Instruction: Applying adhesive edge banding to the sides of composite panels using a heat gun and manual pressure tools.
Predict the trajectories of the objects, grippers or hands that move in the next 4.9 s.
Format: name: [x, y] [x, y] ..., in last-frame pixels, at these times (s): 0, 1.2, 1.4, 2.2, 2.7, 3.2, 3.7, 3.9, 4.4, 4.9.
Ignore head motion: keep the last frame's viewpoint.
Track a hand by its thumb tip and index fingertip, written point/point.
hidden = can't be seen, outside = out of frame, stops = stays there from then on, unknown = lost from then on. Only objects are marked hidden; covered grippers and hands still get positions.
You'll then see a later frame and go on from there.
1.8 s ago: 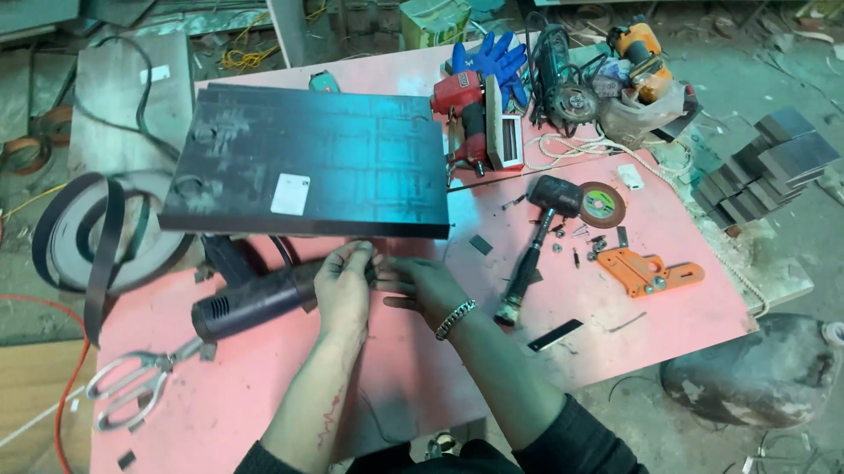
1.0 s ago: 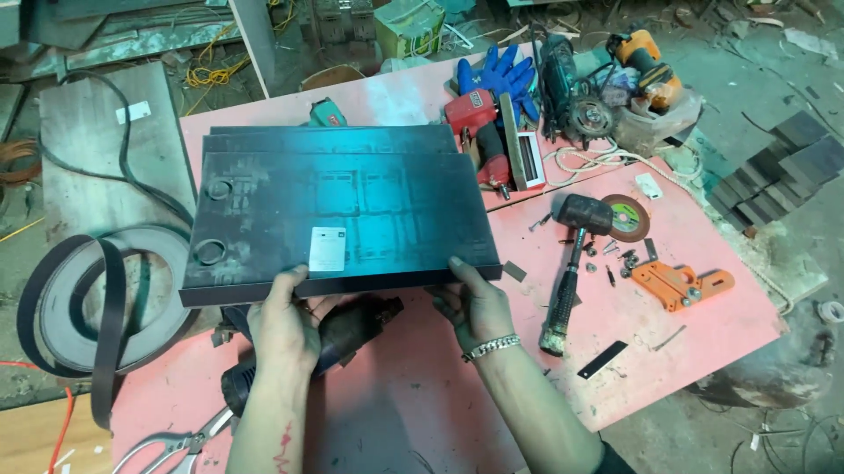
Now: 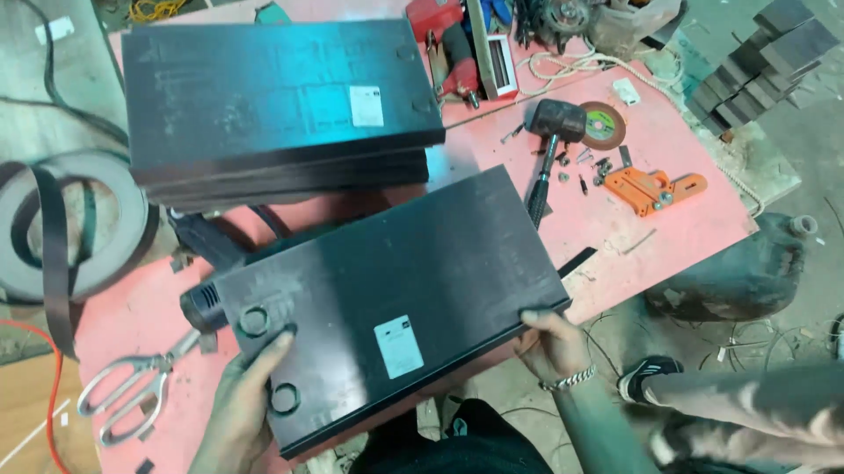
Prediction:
dark composite panel with white label: [393, 305] [340, 301] [341, 312] [621, 438] [687, 328] [395, 318] [397, 329] [406, 337] [396, 363] [392, 348]
black rubber mallet: [549, 155] [549, 155] [549, 155] [549, 155] [543, 162] outside outside outside [304, 460] [380, 446]
left hand: [280, 339]/[289, 325] [285, 448]/[273, 428] [267, 461]/[268, 438] [487, 241]/[481, 245] [545, 188]/[531, 180] outside outside outside outside/[291, 466] outside/[367, 454]
right hand: [524, 316]/[515, 283] outside/[439, 440] [446, 468]/[454, 442] [615, 413]/[631, 393] [665, 336]/[652, 318] [411, 315]/[392, 288] [352, 307]/[363, 282] [352, 320]/[382, 294] [385, 360]/[395, 319] [463, 315]/[468, 284]

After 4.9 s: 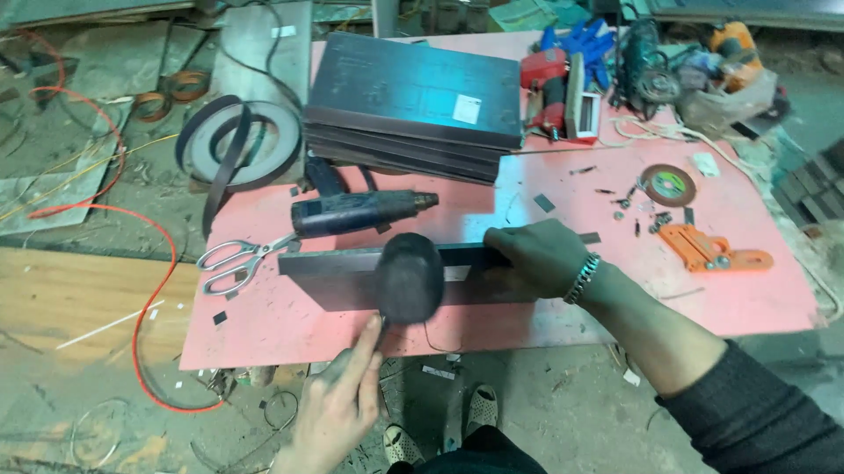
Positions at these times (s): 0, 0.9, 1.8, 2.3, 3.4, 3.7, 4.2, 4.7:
dark composite panel with white label: [422, 276] [420, 271] [418, 267] [410, 269] [439, 277] [470, 312] [513, 349] [539, 284]
black rubber mallet: [389, 316] [426, 293] [523, 249] [565, 258] [341, 275] [318, 289] [469, 239] [442, 76]
left hand: [377, 361]/[378, 320] [414, 338]/[416, 289] [498, 293]/[511, 246] [524, 303]/[546, 253] [335, 318]/[324, 287] [317, 325]/[312, 304] [456, 249]/[455, 240] [434, 84]/[441, 71]
right hand: [487, 277]/[498, 252] [526, 267]/[532, 250] [508, 244]/[531, 237] [496, 256]/[532, 234] [526, 238]/[528, 253] [552, 256]/[562, 286] [580, 280]/[602, 308] [584, 227]/[607, 264]

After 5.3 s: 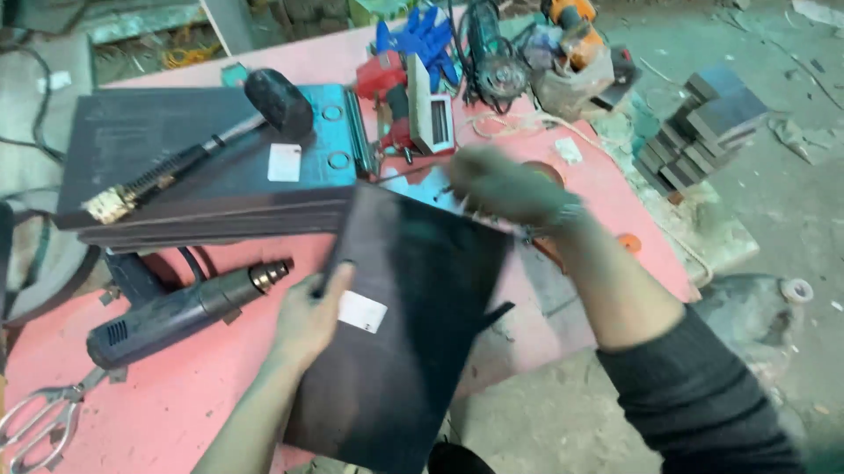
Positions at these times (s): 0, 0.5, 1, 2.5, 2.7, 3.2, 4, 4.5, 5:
dark composite panel with white label: [396, 329] [354, 351] [322, 430] [284, 422] [279, 426] [312, 400] [313, 411] [301, 397] [301, 410]
black rubber mallet: [218, 141] [218, 141] [218, 141] [166, 259] [166, 417] outside outside outside outside
black utility knife blade: [496, 316] [475, 324] [459, 281] [469, 294] stops
left hand: [350, 269]/[348, 289] [269, 351]/[300, 380] outside/[280, 473] [197, 296]/[162, 309] [185, 452]/[186, 441] outside outside outside outside
right hand: [443, 185]/[452, 191] [491, 324]/[478, 309] [458, 311]/[460, 306] [288, 380]/[294, 334] [289, 379]/[295, 334] [314, 354]/[324, 316] [245, 405]/[241, 364] stops

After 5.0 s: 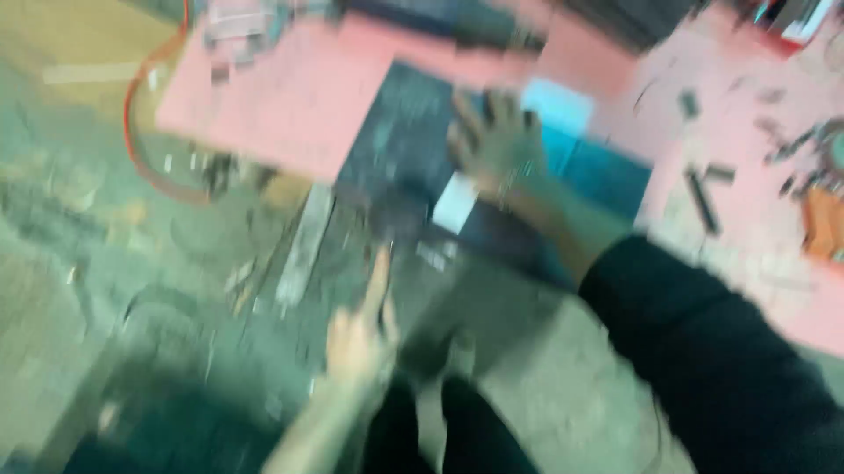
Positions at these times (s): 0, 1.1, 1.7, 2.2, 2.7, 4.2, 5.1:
dark composite panel with white label: [488, 178] [525, 190] [541, 218] [564, 236] [565, 247] [574, 202] [606, 105]
black rubber mallet: [390, 250] [432, 276] [485, 303] [507, 307] [528, 315] [588, 282] [615, 86]
left hand: [387, 311]/[379, 261] [431, 324]/[430, 285] [484, 342]/[487, 309] [514, 355]/[515, 321] [530, 364]/[536, 330] [567, 365]/[578, 297] [620, 88]/[613, 80]
right hand: [456, 133]/[461, 96] [510, 168]/[514, 125] [516, 171]/[516, 127] [566, 202]/[566, 153] [567, 200]/[567, 150] [566, 166]/[558, 119] [666, 212]/[689, 205]

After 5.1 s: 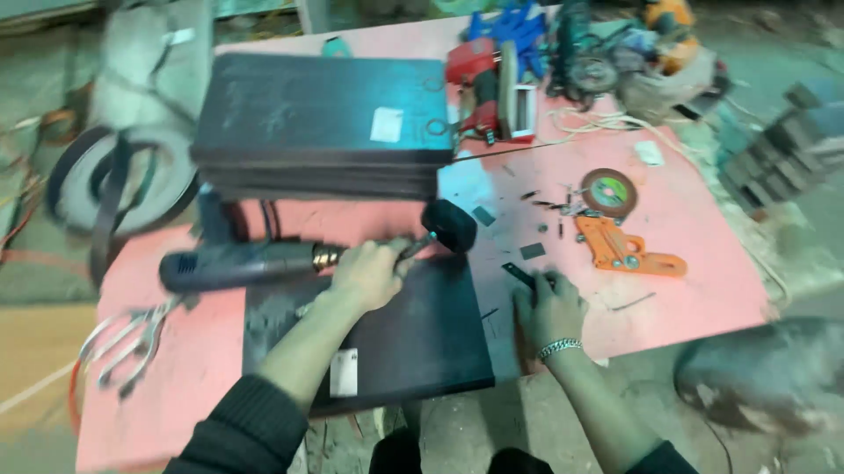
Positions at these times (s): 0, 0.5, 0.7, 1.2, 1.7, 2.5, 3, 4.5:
dark composite panel with white label: [376, 332] [376, 332] [376, 332] [344, 337] [355, 363] [386, 330] [386, 334] [358, 342]
black rubber mallet: [411, 250] [426, 224] stops
black utility knife blade: [521, 275] [509, 274] [439, 296] [370, 275] [340, 304] [480, 291] [480, 290] [341, 425]
left hand: [407, 261]/[405, 251] [457, 252]/[454, 246] [431, 322]/[430, 312] [374, 283]/[370, 295] [349, 313]/[346, 326] [477, 307]/[485, 294] [480, 307]/[487, 296] [335, 453]/[368, 432]
right hand: [519, 292]/[532, 277] [496, 289]/[504, 277] [434, 315]/[440, 310] [405, 377]/[395, 401] [452, 348]/[460, 374] [386, 270]/[401, 258] [390, 274]/[404, 260] [373, 328]/[401, 261]

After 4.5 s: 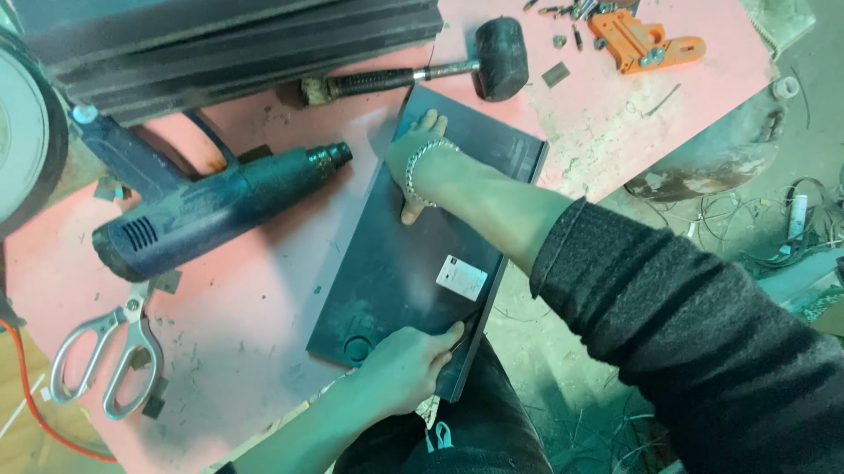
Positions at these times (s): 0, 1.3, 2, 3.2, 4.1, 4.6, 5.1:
black utility knife blade: [460, 332] [476, 156] [538, 152] [486, 242] [429, 402] [466, 264] [544, 160]
left hand: [447, 358]/[461, 326] [468, 173]/[477, 149] [528, 161]/[534, 144] [491, 240]/[491, 241] [404, 424]/[427, 395] [473, 275]/[485, 259] [536, 175]/[534, 158]
right hand: [409, 226]/[404, 139] [339, 375]/[372, 311] [353, 350]/[362, 310] [438, 193]/[465, 148] [437, 199]/[480, 120] [416, 164]/[451, 152] [419, 141]/[431, 109]

